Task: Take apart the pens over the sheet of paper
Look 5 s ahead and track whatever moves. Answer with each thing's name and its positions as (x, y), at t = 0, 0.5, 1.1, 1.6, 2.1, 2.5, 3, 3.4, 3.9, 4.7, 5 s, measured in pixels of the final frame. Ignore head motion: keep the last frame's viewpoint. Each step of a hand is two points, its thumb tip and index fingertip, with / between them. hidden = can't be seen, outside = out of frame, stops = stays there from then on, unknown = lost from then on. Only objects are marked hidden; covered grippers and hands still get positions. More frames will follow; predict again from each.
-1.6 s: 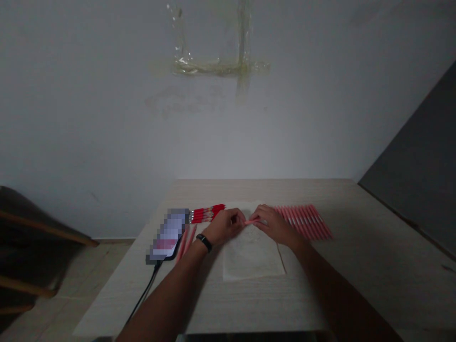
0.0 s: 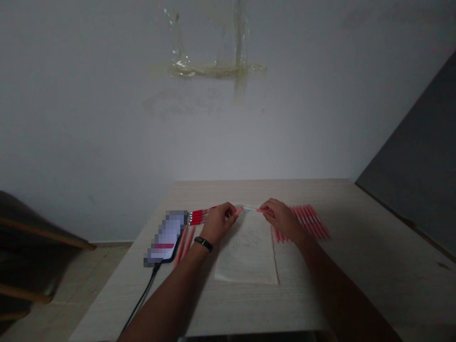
pink pen: (259, 211) (252, 218) (250, 218) (251, 219) (251, 220) (252, 218) (241, 212) (242, 213) (246, 204) (260, 215) (264, 215)
left hand: (241, 214)/(236, 216) (240, 222)/(242, 220) (239, 221)/(242, 219) (240, 222)/(242, 220) (242, 223)/(244, 223) (248, 225)/(248, 222) (246, 215)/(243, 216) (245, 214)/(243, 217) (238, 208)/(236, 207) (250, 245)/(249, 224) (250, 245)/(250, 223)
right hand: (266, 214)/(261, 213) (258, 217)/(255, 217) (259, 217)/(261, 219) (260, 216)/(262, 222) (260, 215)/(265, 226) (261, 209)/(264, 220) (258, 221)/(254, 218) (257, 218)/(256, 218) (262, 209)/(262, 212) (258, 211)/(259, 217) (260, 211)/(261, 217)

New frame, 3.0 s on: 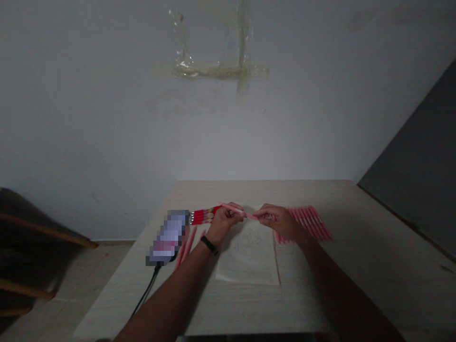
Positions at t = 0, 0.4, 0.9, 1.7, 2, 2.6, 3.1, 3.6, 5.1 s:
pink pen: (242, 212) (243, 213) (247, 205) (261, 215) (265, 216) (265, 203) (245, 209) (243, 213) (248, 216)
left hand: (248, 216)/(244, 216) (247, 214)/(244, 217) (240, 208)/(238, 207) (251, 246)/(251, 225) (251, 246)/(251, 223) (254, 238)/(252, 222) (241, 206)/(245, 207) (239, 206)/(245, 210) (248, 215)/(248, 211)
right hand: (259, 221)/(255, 219) (258, 218)/(257, 218) (263, 209)/(264, 212) (259, 212)/(260, 218) (261, 211)/(263, 217) (268, 202)/(270, 203) (257, 216)/(254, 212) (257, 227)/(259, 224) (252, 224)/(253, 224)

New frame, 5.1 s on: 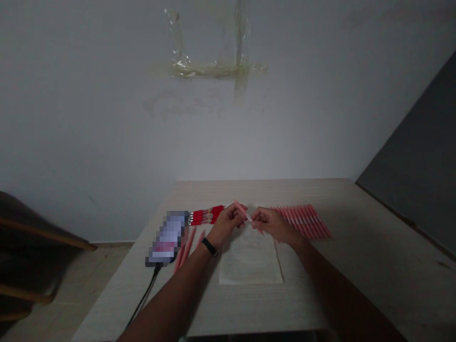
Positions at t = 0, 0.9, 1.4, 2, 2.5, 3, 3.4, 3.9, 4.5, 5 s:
pink pen: (248, 217) (328, 224) (328, 223) (327, 223) stops
pink pen: (200, 240) (200, 240) (200, 240) (200, 240) (200, 240) (200, 240) (221, 226) (244, 209) (248, 220) (249, 219)
left hand: (247, 215)/(247, 211) (248, 239)/(252, 225) (249, 237)/(252, 223) (249, 236)/(252, 224) (247, 231)/(248, 224) (233, 228)/(236, 225) (201, 236)/(207, 232) (235, 205)/(232, 210) (243, 221)/(241, 228) (242, 220)/(239, 227)
right hand: (252, 224)/(253, 224) (327, 223)/(330, 227) (328, 223)/(329, 225) (329, 222)/(328, 223) (317, 217)/(316, 218) (255, 224)/(254, 223) (253, 222)/(253, 227) (260, 210)/(260, 219) (256, 217)/(259, 225) (259, 215)/(258, 221)

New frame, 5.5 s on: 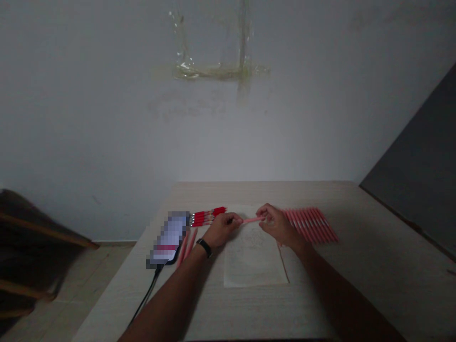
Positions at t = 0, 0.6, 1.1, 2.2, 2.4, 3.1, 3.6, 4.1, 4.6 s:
pink pen: (250, 220) (246, 220) (242, 221) (239, 236) (237, 236) (258, 221) (269, 212) (267, 219) hidden
left hand: (242, 221)/(242, 227) (240, 216)/(240, 213) (236, 210)/(235, 210) (244, 228)/(243, 223) (244, 223)/(244, 217) (247, 233)/(251, 233) (243, 231)/(246, 231) (240, 228)/(243, 229) (238, 229)/(243, 228)
right hand: (260, 222)/(258, 217) (259, 229)/(255, 224) (260, 233)/(245, 223) (264, 225)/(254, 217) (264, 226)/(253, 222) (262, 221)/(257, 223) (272, 211)/(266, 211) (267, 220)/(263, 219) (266, 224)/(262, 219)

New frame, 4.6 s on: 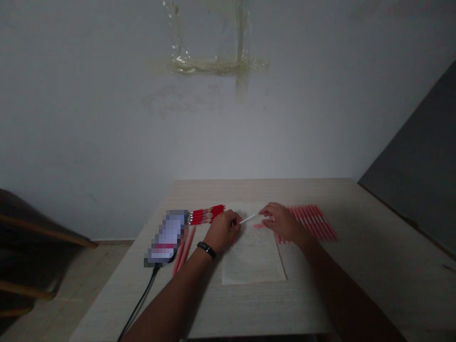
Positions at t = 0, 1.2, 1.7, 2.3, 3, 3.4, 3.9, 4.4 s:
white pen refill: (250, 218) (250, 222) (252, 228) (254, 238) stops
left hand: (236, 227)/(241, 226) (237, 229)/(241, 228) (242, 225)/(244, 227) (239, 227)/(239, 223) (247, 219)/(245, 214) (247, 220)/(244, 215) (244, 215)/(242, 212) (242, 224)/(241, 218)
right hand: (264, 221)/(261, 217) (263, 222)/(263, 219) (261, 230)/(261, 231) (263, 231)/(263, 232) (258, 216)/(262, 214) (250, 228)/(255, 224) (252, 229)/(252, 225) (255, 221)/(257, 220)

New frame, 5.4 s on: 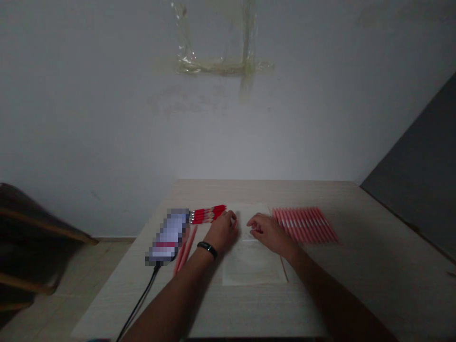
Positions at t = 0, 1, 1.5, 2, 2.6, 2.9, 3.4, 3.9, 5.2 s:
left hand: (238, 224)/(237, 223) (243, 232)/(248, 223) (233, 212)/(232, 210) (232, 211)/(231, 212) (248, 224)/(247, 221) (247, 230)/(249, 230) (245, 234)/(249, 235) (246, 228)/(248, 228) (248, 226)/(248, 228)
right hand: (253, 232)/(248, 228) (262, 221)/(261, 223) (273, 213)/(272, 215) (273, 213)/(272, 215) (268, 219)/(268, 221) (263, 233)/(264, 234) (263, 235)/(263, 235) (262, 230)/(264, 230) (261, 229)/(264, 229)

